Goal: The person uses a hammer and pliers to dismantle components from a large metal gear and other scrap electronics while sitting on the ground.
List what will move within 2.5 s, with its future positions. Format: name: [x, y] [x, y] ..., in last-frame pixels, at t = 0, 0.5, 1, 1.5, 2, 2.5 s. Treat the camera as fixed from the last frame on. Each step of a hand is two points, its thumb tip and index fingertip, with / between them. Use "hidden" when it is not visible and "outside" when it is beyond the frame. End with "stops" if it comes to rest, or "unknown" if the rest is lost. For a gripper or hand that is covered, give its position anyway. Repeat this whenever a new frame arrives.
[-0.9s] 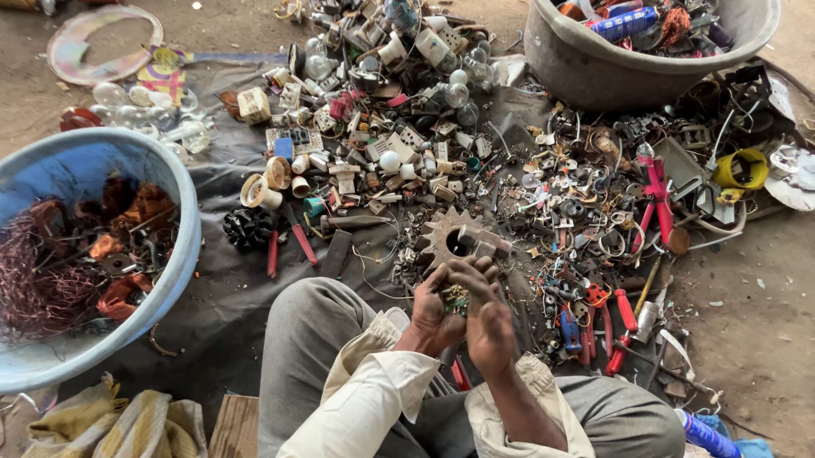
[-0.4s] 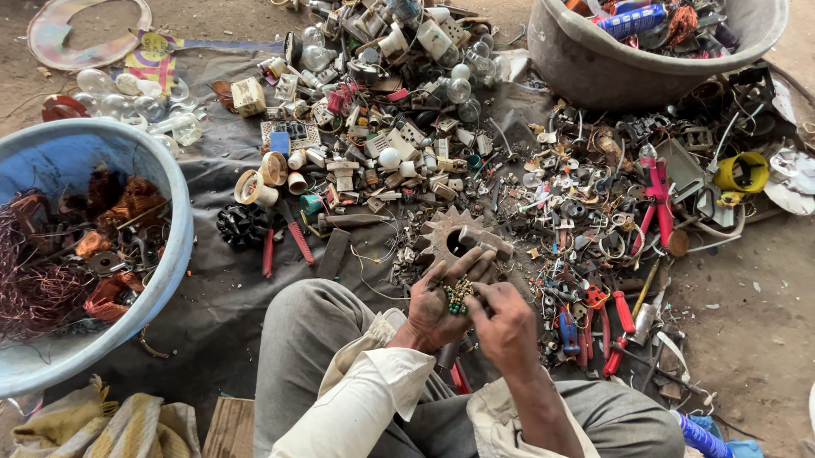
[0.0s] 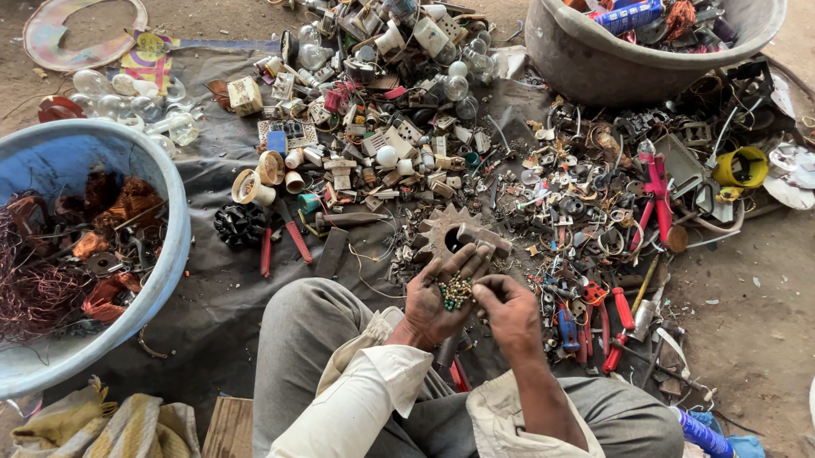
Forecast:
right hand: [477, 288]/[476, 285] [467, 293]/[469, 286] [507, 277]/[497, 275] [502, 282]/[493, 276] [458, 295]/[460, 287] [473, 285]/[465, 288]

